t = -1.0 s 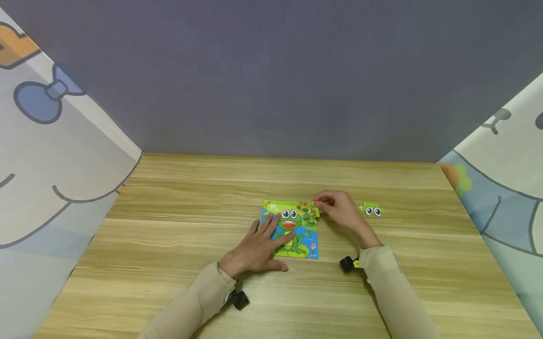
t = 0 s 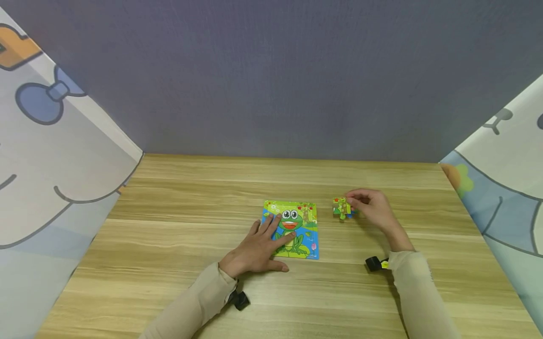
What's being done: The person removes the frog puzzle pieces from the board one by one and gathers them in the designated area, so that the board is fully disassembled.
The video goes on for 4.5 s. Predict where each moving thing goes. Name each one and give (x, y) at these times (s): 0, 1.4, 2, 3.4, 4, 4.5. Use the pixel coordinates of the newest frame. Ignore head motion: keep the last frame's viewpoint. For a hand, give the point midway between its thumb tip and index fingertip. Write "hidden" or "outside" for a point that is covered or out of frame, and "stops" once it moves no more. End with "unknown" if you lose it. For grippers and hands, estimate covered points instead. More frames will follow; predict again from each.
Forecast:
green puzzle piece with fruit tree: (342, 208) (381, 206) (393, 209) (397, 212) stops
right hand: (348, 200) (392, 199) (404, 203) (411, 206) (411, 200) (400, 194)

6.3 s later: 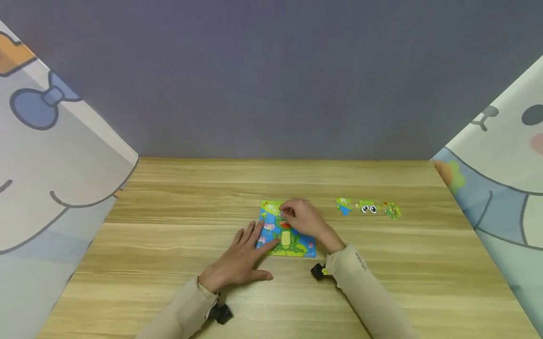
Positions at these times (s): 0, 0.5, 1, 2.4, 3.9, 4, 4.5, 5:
blue puzzle piece with pink lotus: (269, 226) (269, 226) (269, 226) (268, 223) (267, 223) (267, 220) (273, 217) (286, 216)
right hand: (278, 216) (274, 219) (270, 220) (263, 227) (265, 222) (266, 218) (273, 215) (287, 213)

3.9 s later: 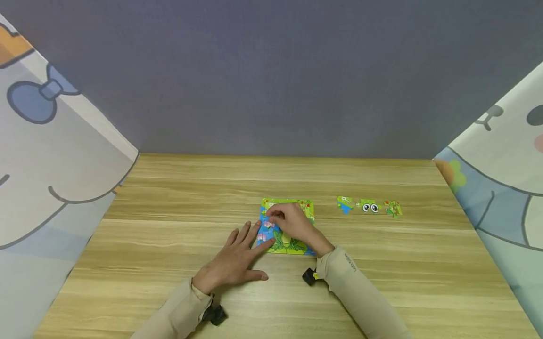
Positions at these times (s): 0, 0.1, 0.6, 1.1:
blue puzzle piece with pink lotus: (270, 222) (271, 220) (276, 218) (290, 217)
right hand: (266, 220) (267, 216) (274, 213) (289, 212)

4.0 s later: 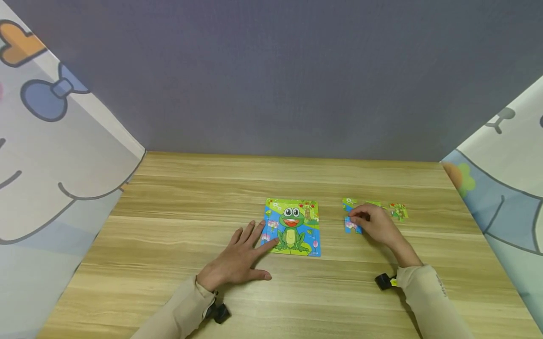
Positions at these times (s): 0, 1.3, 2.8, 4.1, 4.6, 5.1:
right hand: (353, 221) (338, 208) (280, 223) (283, 226) (284, 224) (289, 218)

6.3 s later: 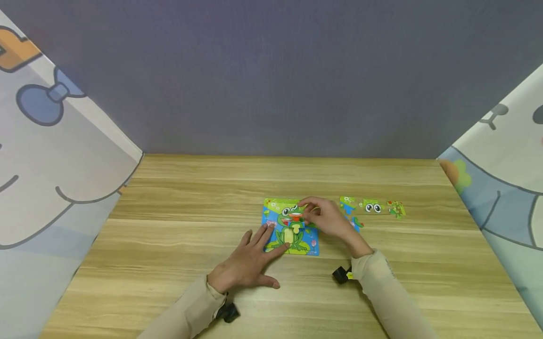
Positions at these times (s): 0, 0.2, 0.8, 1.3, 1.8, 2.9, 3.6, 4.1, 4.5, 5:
puzzle piece with red frog mouth: (296, 220) (302, 218) (321, 216) (338, 216) (354, 215) (376, 224) stops
right hand: (300, 214) (307, 212) (328, 209) (346, 209) (364, 209) (387, 221) (386, 222) (386, 222) (386, 218) (364, 214)

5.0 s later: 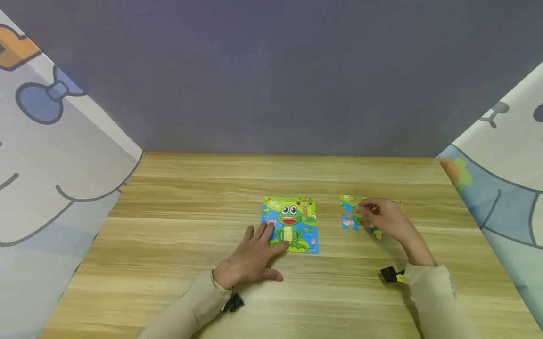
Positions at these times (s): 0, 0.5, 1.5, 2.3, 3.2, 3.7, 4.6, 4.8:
left hand: (285, 267) (284, 268) (300, 267) (298, 270) unknown
right hand: (364, 212) (331, 209) (309, 215) (302, 226) (300, 227) (300, 226) (304, 219) (306, 216)

